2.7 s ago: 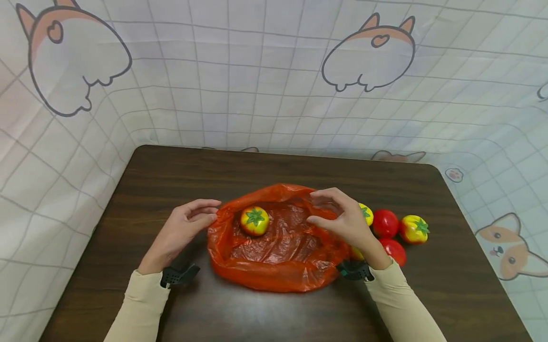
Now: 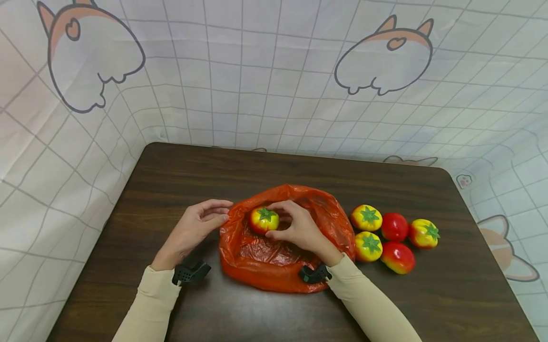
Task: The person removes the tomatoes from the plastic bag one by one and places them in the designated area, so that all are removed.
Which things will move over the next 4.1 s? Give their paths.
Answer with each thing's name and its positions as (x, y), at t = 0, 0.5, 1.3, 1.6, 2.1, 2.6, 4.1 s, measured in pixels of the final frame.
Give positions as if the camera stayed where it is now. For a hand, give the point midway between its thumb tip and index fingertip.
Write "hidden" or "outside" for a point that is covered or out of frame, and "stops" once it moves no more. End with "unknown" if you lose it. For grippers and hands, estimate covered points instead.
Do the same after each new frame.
yellow-red tomato: (265, 221) (270, 220) (281, 220) (287, 219) (298, 220) (314, 222) (386, 226)
right hand: (266, 219) (271, 219) (285, 220) (290, 220) (302, 221) (317, 222) (386, 227)

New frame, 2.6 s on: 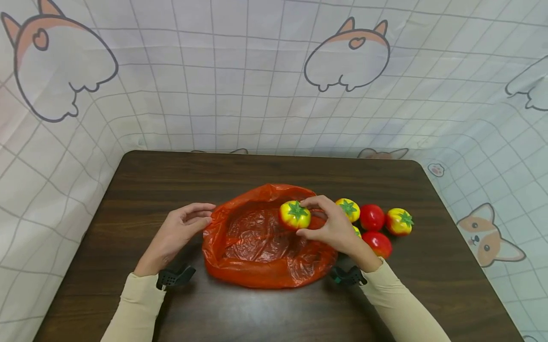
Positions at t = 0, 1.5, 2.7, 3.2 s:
yellow-red tomato: (295, 217) (362, 216) (398, 232) (409, 242)
right hand: (297, 217) (363, 217) (396, 233) (407, 243)

